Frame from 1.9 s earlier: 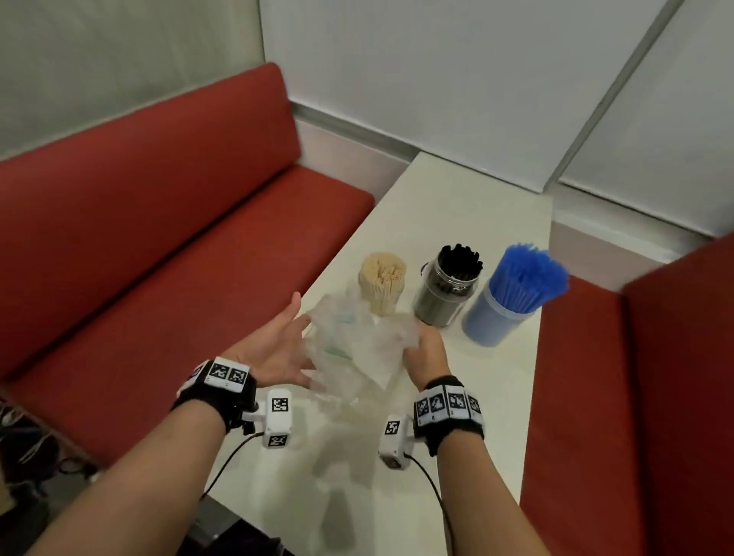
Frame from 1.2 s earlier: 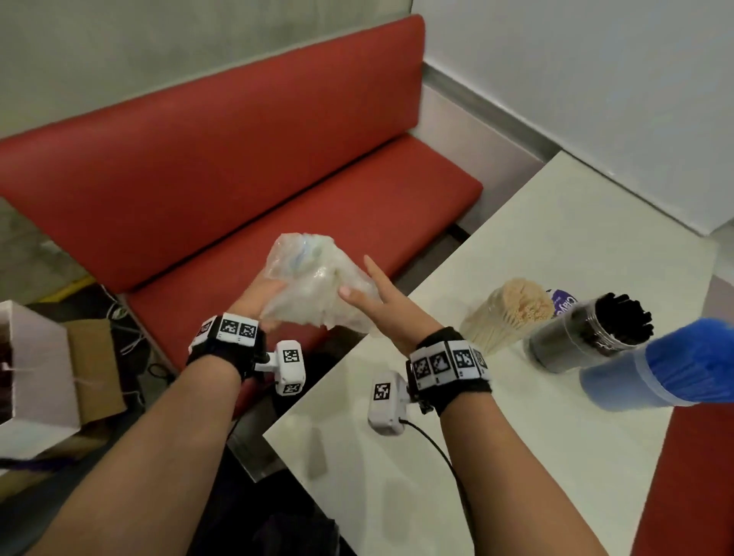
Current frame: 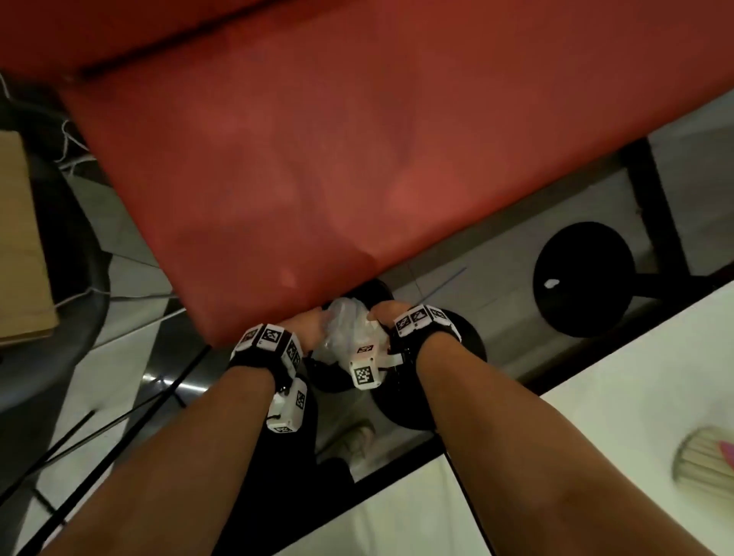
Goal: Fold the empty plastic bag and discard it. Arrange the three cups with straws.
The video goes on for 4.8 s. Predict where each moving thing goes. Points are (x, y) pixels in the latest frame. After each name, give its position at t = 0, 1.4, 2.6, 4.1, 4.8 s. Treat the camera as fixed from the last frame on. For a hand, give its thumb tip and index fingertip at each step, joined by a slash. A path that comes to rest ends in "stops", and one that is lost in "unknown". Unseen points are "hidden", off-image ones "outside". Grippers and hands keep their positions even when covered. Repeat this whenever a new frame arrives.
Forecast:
clear cup of beige straws: (706, 464) (706, 464) (706, 464) (706, 464) outside
left hand: (324, 325)/(329, 312) outside outside outside outside
right hand: (370, 319)/(371, 317) outside outside outside outside

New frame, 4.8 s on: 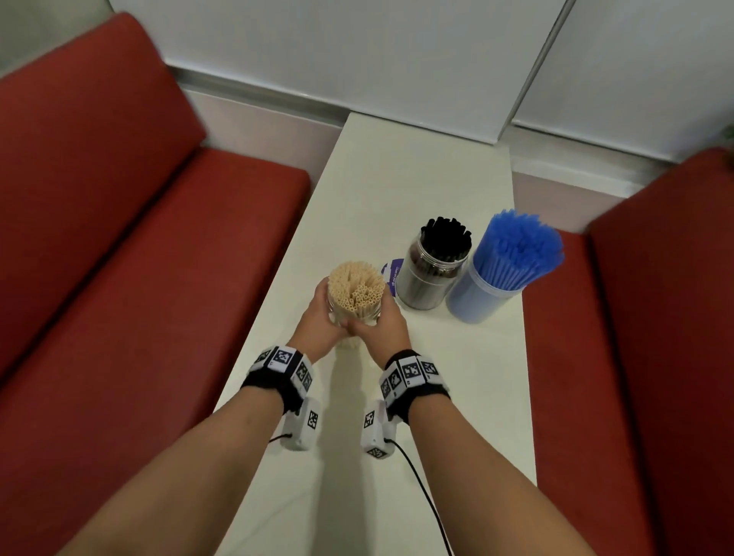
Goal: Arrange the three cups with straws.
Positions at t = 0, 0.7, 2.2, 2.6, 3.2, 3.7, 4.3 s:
clear cup of black straws: (432, 265) (432, 265) (432, 265) (432, 265) (432, 265) (425, 265) (415, 263)
clear cup of beige straws: (356, 298) (361, 245) (343, 248) (342, 247) (347, 240) (355, 251) (355, 251)
left hand: (358, 331)/(337, 280) (366, 267)/(352, 237) (368, 256)/(346, 225) (358, 267)/(352, 249) (360, 249)/(344, 232) (334, 310)/(338, 303) (436, 253)/(424, 234)
right hand: (339, 317)/(364, 283) (333, 249)/(396, 213) (336, 218)/(347, 195) (329, 230)/(333, 226) (335, 227)/(361, 201) (415, 229)/(417, 211) (404, 232)/(412, 231)

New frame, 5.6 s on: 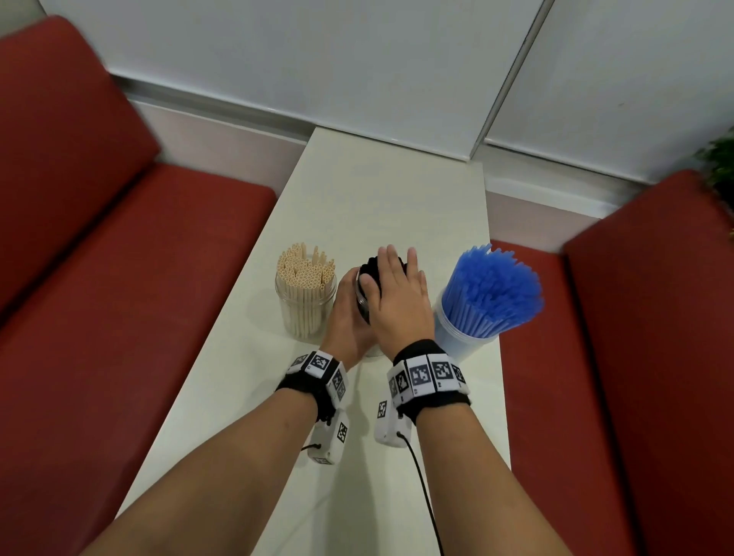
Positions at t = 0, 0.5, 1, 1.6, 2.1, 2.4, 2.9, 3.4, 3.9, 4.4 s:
cup of blue straws: (482, 305) (482, 305) (482, 305) (479, 301) (478, 293) (470, 288) (474, 284) (470, 290) (463, 301) (453, 301)
left hand: (404, 311)/(369, 269) (399, 336)/(361, 279) (371, 358)/(368, 346) (501, 354)/(438, 281) (500, 330)/(442, 274) (500, 322)/(446, 274) (497, 315)/(442, 269) (494, 339)/(435, 272) (481, 341)/(454, 304) (438, 356)/(427, 318)
right hand: (373, 273)/(388, 248) (383, 306)/(431, 298) (387, 325)/(407, 326) (455, 321)/(545, 285) (485, 281)/(554, 251) (446, 304)/(489, 231) (475, 241)/(490, 218) (546, 272)/(554, 250) (501, 317)/(477, 311) (493, 321)/(477, 311)

